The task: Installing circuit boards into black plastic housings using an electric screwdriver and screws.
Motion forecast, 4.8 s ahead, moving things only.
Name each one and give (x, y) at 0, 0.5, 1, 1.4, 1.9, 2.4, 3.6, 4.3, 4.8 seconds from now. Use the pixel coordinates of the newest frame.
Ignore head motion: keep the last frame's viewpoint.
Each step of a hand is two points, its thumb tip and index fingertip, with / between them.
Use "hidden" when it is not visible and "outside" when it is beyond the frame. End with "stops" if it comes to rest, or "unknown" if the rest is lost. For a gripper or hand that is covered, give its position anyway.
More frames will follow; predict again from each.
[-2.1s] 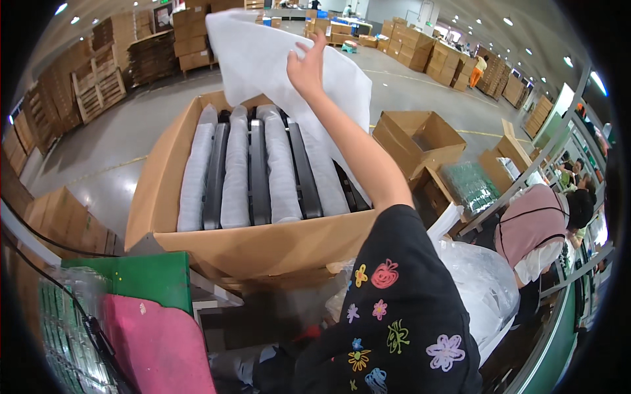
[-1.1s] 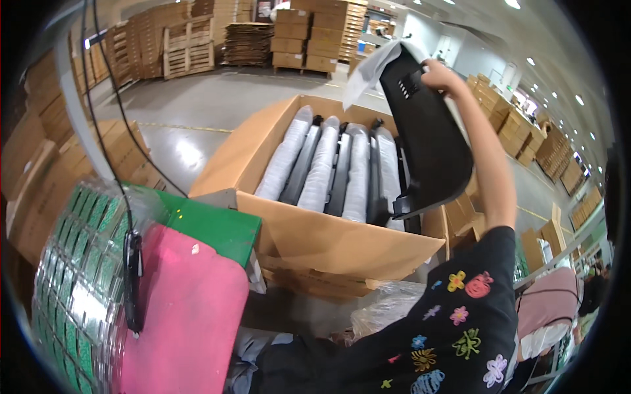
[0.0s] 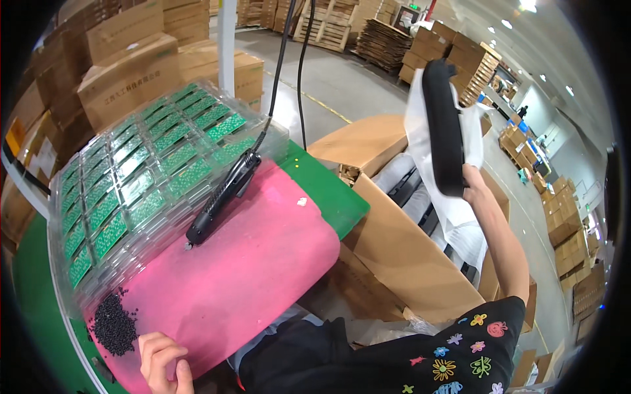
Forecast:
black plastic housing: (444, 128) (380, 156) (256, 284) (227, 256) (269, 232) (319, 204) (252, 294) stops
green circuit board: hidden hidden hidden hidden hidden hidden (173, 275) (215, 300) (212, 300)
left hand: (184, 359)/(182, 350) (180, 368)/(171, 355) (193, 293)/(181, 278) (152, 287)/(144, 269) unknown
right hand: (454, 168)/(447, 158) (410, 144)/(401, 120) (245, 224)/(223, 226) (216, 133)/(216, 130) (189, 138)/(193, 131) (194, 130)/(192, 128) (219, 271)/(202, 217) (261, 295)/(230, 270) (261, 290)/(232, 267)

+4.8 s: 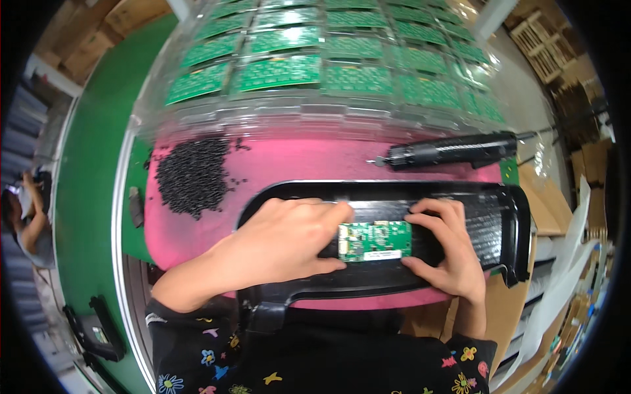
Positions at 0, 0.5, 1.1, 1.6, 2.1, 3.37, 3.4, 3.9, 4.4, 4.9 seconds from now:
black electric screwdriver: (452, 151) (452, 151) (450, 121) (487, 228) (475, 256) (500, 223) (498, 220) (490, 230) (447, 295) (434, 301)
left hand: (338, 260)/(347, 218) (245, 178)/(247, 163) (233, 176)/(239, 169) (327, 201)/(330, 189) (342, 221)/(343, 208) (330, 251)/(332, 238) (328, 251)/(329, 239) (328, 248)/(323, 239) (338, 250)/(336, 233) (339, 234)/(335, 218)
right hand: (412, 261)/(414, 220) (512, 176)/(529, 140) (469, 109)/(457, 75) (580, 249)/(568, 192) (538, 323)/(550, 249) (499, 230)/(498, 185) (498, 228)/(496, 185) (460, 242)/(476, 188) (540, 348)/(561, 288) (542, 358)/(567, 275)

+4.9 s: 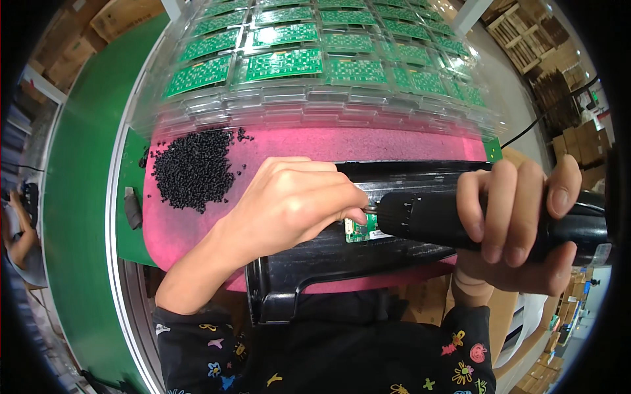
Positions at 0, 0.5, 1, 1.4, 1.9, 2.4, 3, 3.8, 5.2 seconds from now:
black electric screwdriver: (483, 222) (458, 182) (453, 156) (481, 211) (483, 226) (459, 218) (450, 236) (488, 250) (499, 221)
left hand: (354, 215)/(350, 199) (335, 164)/(320, 169) (335, 182)/(331, 170) (353, 218)/(352, 204) (355, 218)/(360, 200) (345, 181)/(341, 178) (347, 206)/(342, 195) (353, 232)/(356, 218) (312, 176)/(320, 149)
right hand: (568, 261)/(564, 198) (456, 189)/(442, 149) (386, 186)/(393, 143) (564, 244)/(548, 180) (558, 257)/(544, 194) (441, 259)/(446, 198) (393, 315)/(395, 244) (548, 319)/(550, 241) (505, 240)/(491, 197)

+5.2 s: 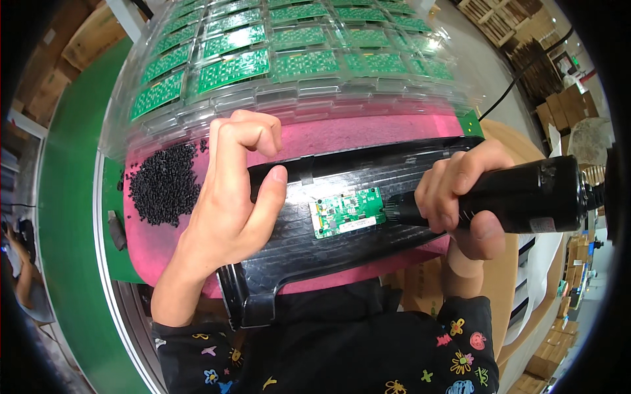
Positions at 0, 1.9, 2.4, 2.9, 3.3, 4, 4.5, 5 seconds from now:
white foam sheet: (540, 261) (540, 261) (581, 270) (556, 254) stops
black plastic housing: (353, 215) (417, 183) (156, 215) (65, 225) (59, 280) stops
green circuit board: (347, 213) (356, 214) (205, 259) (100, 280) (61, 285) stops
black electric screwdriver: (483, 199) (408, 104) stops
black plastic housing: hidden hidden hidden (518, 254) (539, 255) (554, 138) (363, 211) (364, 207)
left hand: (272, 175)/(271, 147) (244, 189)/(243, 175) unknown
right hand: (483, 221)/(464, 174) (524, 212)/(522, 205) (549, 269)/(559, 265) (525, 237)/(536, 236) (566, 249)/(573, 243) (597, 175)/(597, 155) (384, 135)/(382, 117) (251, 72)/(221, 29)

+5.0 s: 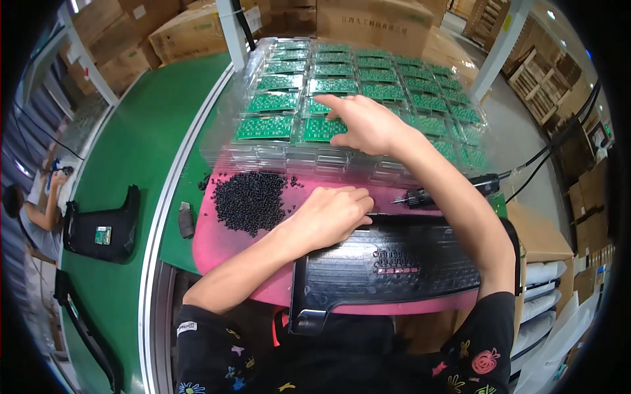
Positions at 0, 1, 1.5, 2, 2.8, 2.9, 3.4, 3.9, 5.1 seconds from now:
black electric screwdriver: (452, 191) (452, 191) (452, 191) (452, 191) (434, 158) (436, 157) (442, 183) (479, 179) (469, 196)
black plastic housing: (399, 264) (386, 258) stops
green circuit board: (323, 129) (387, 261) (374, 266) (388, 257) (382, 241) stops
left hand: (367, 223)/(359, 210) (362, 268)/(370, 233) (352, 271)/(361, 237) (358, 258)/(359, 227) (247, 178)/(250, 168) (247, 172)/(251, 167) (360, 203)/(365, 192) (354, 194)/(358, 186) (359, 223)/(368, 216)
right hand: (341, 138)/(324, 95) (421, 267)/(422, 231) (412, 271)/(412, 236) (420, 265)/(419, 226) (426, 151)/(426, 132) (432, 145)/(429, 128) (475, 161)/(465, 140) (464, 166)/(469, 154) (495, 184)/(490, 168)

